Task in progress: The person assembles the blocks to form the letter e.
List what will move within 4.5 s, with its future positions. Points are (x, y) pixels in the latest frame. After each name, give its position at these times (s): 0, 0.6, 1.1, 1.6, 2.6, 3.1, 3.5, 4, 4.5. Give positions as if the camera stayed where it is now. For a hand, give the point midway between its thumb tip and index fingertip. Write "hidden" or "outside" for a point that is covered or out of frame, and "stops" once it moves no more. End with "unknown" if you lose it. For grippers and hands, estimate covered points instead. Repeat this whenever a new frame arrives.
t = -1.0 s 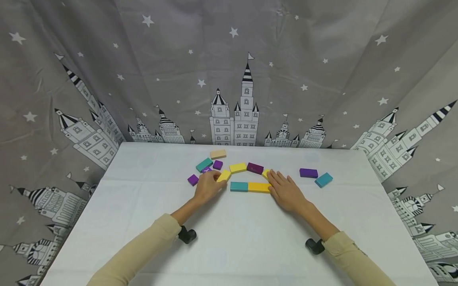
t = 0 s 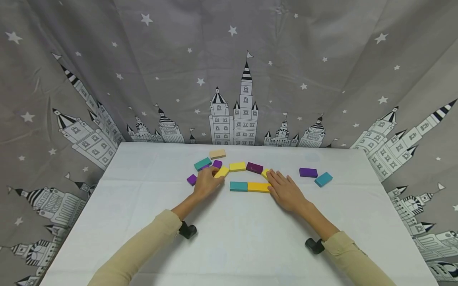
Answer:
teal-green rectangular block: (203, 164) (203, 164) (203, 164) (206, 161) (201, 161) (200, 162) (197, 163) (204, 163) (217, 173)
left hand: (213, 173) (213, 171) (212, 170) (200, 161) (193, 161) (192, 162) (189, 162) (196, 163) (209, 173)

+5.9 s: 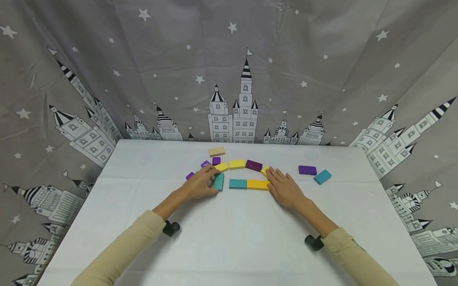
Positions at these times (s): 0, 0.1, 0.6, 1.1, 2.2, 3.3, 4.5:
purple cube with letter Y: (205, 164) (205, 164) (205, 164) (205, 164) (206, 163) (225, 177) (225, 183)
left hand: (212, 182) (212, 182) (211, 182) (210, 182) (196, 165) (214, 176) (215, 182)

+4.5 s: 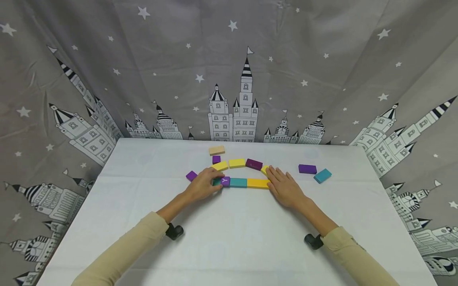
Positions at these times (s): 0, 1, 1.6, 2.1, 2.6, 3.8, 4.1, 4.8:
left hand: (215, 181) (215, 181) (214, 184) (214, 182) (214, 182) (206, 165) (206, 154) (214, 147)

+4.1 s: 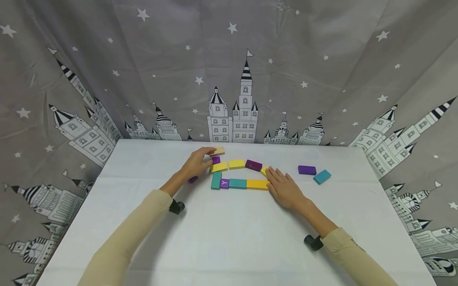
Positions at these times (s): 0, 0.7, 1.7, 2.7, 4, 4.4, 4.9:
natural wood rectangular block: (218, 151) (220, 150) (211, 150) (207, 151) (217, 196) stops
left hand: (206, 155) (214, 148) (203, 151) (200, 152) (209, 196) (209, 200) (209, 200)

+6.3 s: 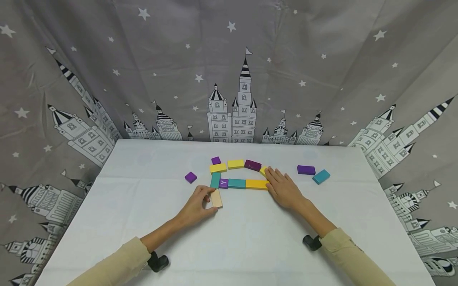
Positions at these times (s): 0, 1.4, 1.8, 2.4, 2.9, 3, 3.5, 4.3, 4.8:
left hand: (208, 199) (208, 180) stops

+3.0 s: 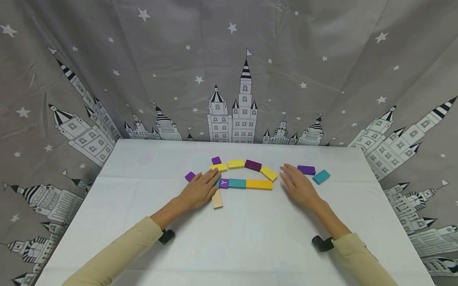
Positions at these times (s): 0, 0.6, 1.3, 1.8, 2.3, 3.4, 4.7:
light blue rectangular block: (321, 176) (321, 176) (321, 176) (322, 174) (325, 174) (283, 188) (228, 212)
right hand: (272, 171) (312, 171) (317, 176) (315, 173) (315, 175) (273, 188) (218, 211)

